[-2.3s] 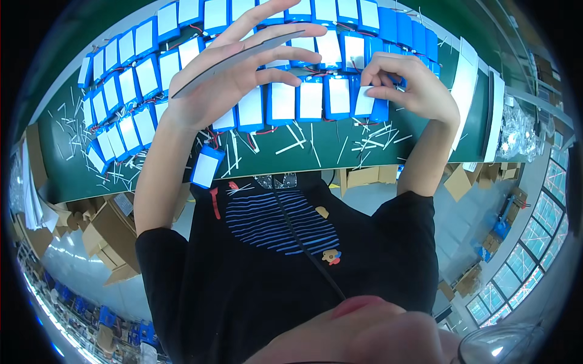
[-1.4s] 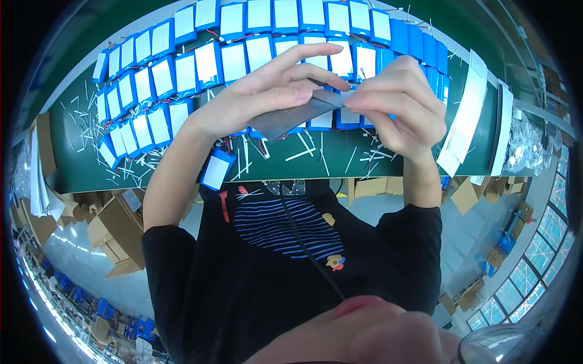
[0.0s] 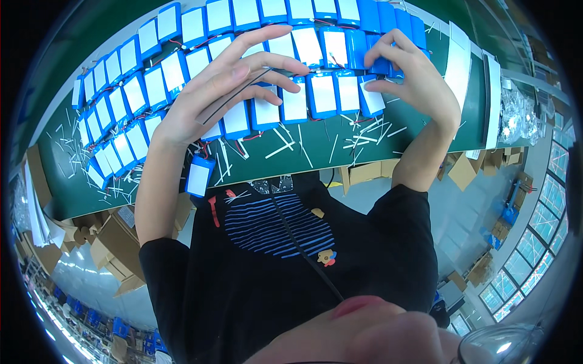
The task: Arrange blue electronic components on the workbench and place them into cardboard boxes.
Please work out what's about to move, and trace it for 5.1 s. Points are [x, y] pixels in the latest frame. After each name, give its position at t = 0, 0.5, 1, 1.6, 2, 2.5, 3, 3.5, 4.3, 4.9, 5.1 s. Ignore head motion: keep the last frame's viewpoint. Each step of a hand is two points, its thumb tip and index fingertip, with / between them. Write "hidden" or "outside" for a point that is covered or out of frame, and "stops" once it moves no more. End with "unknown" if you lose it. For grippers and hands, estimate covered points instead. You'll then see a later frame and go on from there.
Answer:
white-faced adhesive foam pad: [215, 108] [245, 108] [263, 124] [337, 73] [366, 50] [357, 50] stops
white-faced adhesive foam pad: [251, 82] [265, 93] [273, 104] hidden hidden hidden hidden [394, 16] [366, 4] [367, 7] [368, 8]
left hand: [251, 60]/[291, 32] [265, 71]/[289, 42] [277, 84]/[300, 52] [263, 63]/[293, 43] [306, 84]/[319, 64] [335, 66]/[351, 54] [331, 60]/[340, 50] [340, 53]/[350, 41] [347, 42]/[359, 25] [358, 46]/[372, 23] [363, 40]/[383, 19]
right hand: [374, 70]/[371, 64] [300, 108]/[295, 93] [302, 107]/[294, 102] [348, 88]/[350, 78] [363, 41]/[364, 42] [355, 41]/[360, 45] [357, 35]/[365, 35] [398, 16]/[394, 9] [364, 9]/[358, 2] [458, 28]/[470, 34] [451, 49]/[465, 63]

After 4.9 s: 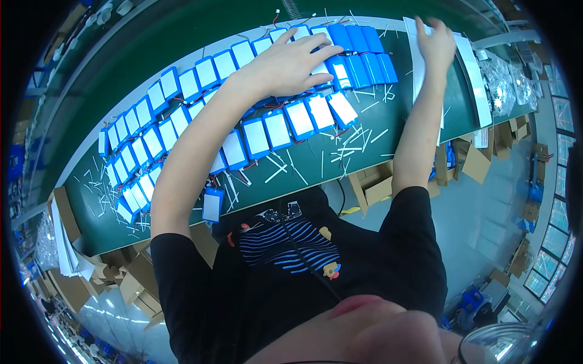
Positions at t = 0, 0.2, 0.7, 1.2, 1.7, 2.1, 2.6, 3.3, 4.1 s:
long white backing sheet: [419, 68] [425, 69] [419, 54] [332, 85] [314, 97] [311, 126] [291, 129] [416, 8] [425, 22]
white-faced adhesive foam pad: hidden hidden [428, 12] [303, 29] [285, 31] hidden hidden [276, 60] [373, 30]
white-faced adhesive foam pad: hidden hidden outside [298, 8] hidden hidden hidden [269, 52] hidden
white-faced adhesive foam pad: hidden hidden hidden [329, 170] [330, 181] [280, 201] [236, 201] hidden hidden
white-faced adhesive foam pad: hidden hidden hidden [328, 159] [328, 170] [282, 191] [242, 190] hidden hidden
left hand: [327, 71]/[334, 47] [328, 65]/[338, 40] [326, 16]/outside [301, 27]/[291, 3] [289, 55]/[288, 35] [300, 70]/[314, 55] [296, 69]/[303, 53] [264, 60]/[260, 42] [338, 64]/[330, 47]
right hand: [416, 21]/[430, 22] [421, 45]/[439, 53] [420, 20]/[436, 11] [336, 42]/[332, 27] [327, 51]/[314, 41] [331, 47]/[320, 52] [327, 49]/[314, 48] [449, 42]/[451, 46] [374, 19]/[368, 16]

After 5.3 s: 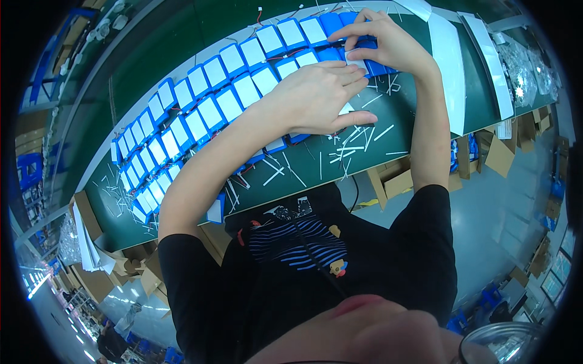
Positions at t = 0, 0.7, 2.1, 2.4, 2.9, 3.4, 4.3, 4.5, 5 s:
long white backing sheet: [412, 6] [412, 6] outside outside [216, 38] [132, 90] [148, 112] [149, 102] [135, 128]
white-faced adhesive foam pad: hidden hidden [344, 70] [334, 62] stops
white-faced adhesive foam pad: hidden hidden hidden [258, 1] [198, 101] [162, 129] [182, 139] [184, 138] [182, 163]
white-faced adhesive foam pad: hidden hidden hidden hidden [192, 67] [197, 76] [208, 98] [212, 102] [220, 148]
left hand: [374, 115]/[361, 79] [340, 57]/[349, 30] [332, 78]/[336, 67] [314, 85]/[321, 65] [161, 63]/[162, 44] [165, 97]/[177, 80] [163, 119]/[177, 92] [179, 118]/[199, 97] [152, 114]/[173, 92]
right hand: [343, 57]/[339, 52] [325, 41]/[317, 34] outside outside outside [196, 114]/[180, 88] [217, 109]/[212, 86] [218, 111]/[215, 93] [229, 139]/[218, 152]

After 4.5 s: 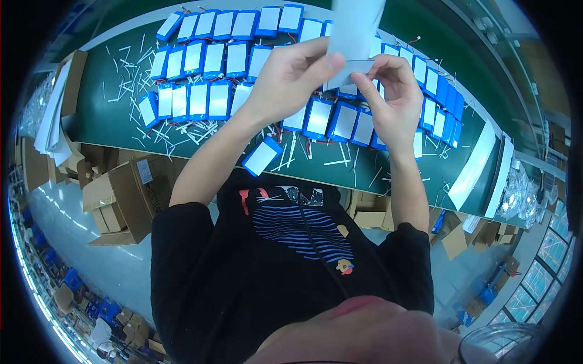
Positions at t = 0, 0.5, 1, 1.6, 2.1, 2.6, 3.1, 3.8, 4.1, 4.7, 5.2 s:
long white backing sheet: [355, 20] [317, 18] [48, 117] [35, 124] hidden hidden hidden hidden hidden hidden hidden
white-faced adhesive foam pad: [340, 76] [327, 94] [354, 72] [441, 99] [479, 119] [424, 76] [428, 83] stops
white-faced adhesive foam pad: [362, 68] [349, 110] hidden hidden hidden [438, 68] [439, 76] [440, 87] [448, 85] [435, 86] [434, 93]
left hand: [336, 53]/[345, 51] [294, 20]/[318, 23] [45, 116]/[41, 112] [36, 136]/[31, 124] outside [420, 75]/[431, 75] [422, 80]/[435, 83] [430, 79]/[438, 79] [455, 86]/[456, 80] [444, 79]/[452, 75] [436, 100]/[445, 99]
right hand: [352, 77]/[365, 63] [352, 109]/[349, 114] [367, 88]/[369, 84] [425, 67]/[430, 59] [495, 130]/[492, 122] [438, 72]/[436, 70] [436, 74]/[435, 74] [456, 96]/[462, 84] [459, 95]/[468, 84] [449, 95]/[452, 86] [446, 89]/[447, 80]

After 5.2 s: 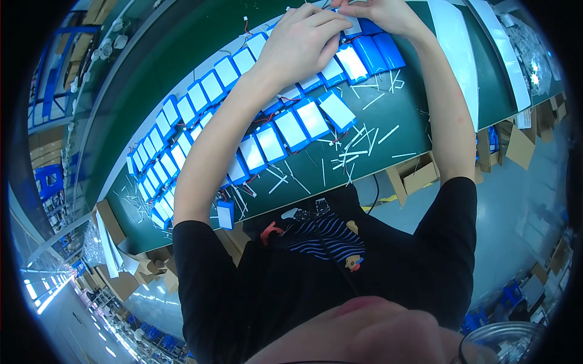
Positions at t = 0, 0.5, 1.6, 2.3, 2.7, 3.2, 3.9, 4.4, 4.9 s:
long white backing sheet: [458, 55] [458, 55] [84, 269] hidden hidden hidden hidden hidden hidden
white sheet of adhesive pads: [507, 52] [507, 52] [507, 52] [507, 52] [503, 42] outside [179, 185] [232, 179] [246, 182]
left hand: [336, 38]/[346, 27] [337, 38]/[354, 29] [82, 228]/[67, 219] [123, 291]/[117, 286] [96, 214]/[88, 207] [123, 176]/[121, 165] [193, 120]/[173, 92] [222, 137]/[222, 125] [223, 155]/[227, 149]
right hand: [347, 14]/[337, 5] [409, 3]/outside outside [459, 7]/[472, 6] [500, 68]/[510, 61] [458, 12]/outside [231, 109]/[240, 84] [250, 149]/[248, 132] [240, 163]/[250, 147]

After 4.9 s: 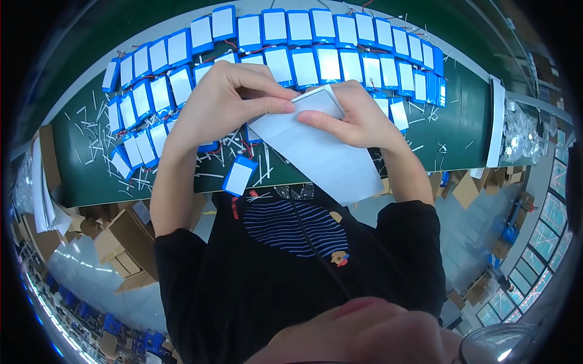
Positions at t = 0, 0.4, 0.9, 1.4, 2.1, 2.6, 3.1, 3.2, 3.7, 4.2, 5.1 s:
white sheet of adhesive pads: [319, 146] [316, 143] [314, 147] [321, 150] [320, 151] [322, 148] [320, 126] [319, 122] [329, 134] [341, 129] [369, 119]
thin foam edge strip: hidden [305, 82] [170, 43] [96, 133] [78, 127] hidden hidden hidden hidden hidden hidden
left hand: [291, 104]/[295, 99] [295, 89]/[298, 87] [189, 38]/[197, 27] [90, 138]/[88, 130] [76, 132]/[72, 132] [84, 145]/[80, 142] [138, 93]/[143, 75] [250, 80]/[256, 64] [313, 26]/[327, 57] [335, 91]/[345, 62] [296, 77]/[332, 78]
right hand: [303, 121]/[305, 109] [306, 109]/[316, 106] [313, 100]/[320, 97] [316, 104]/[325, 100] [315, 101]/[325, 95] [317, 105]/[325, 95] [339, 64]/[333, 67] [353, 56]/[339, 59] [353, 54]/[335, 60] [359, 54]/[346, 49] [381, 36]/[369, 38]

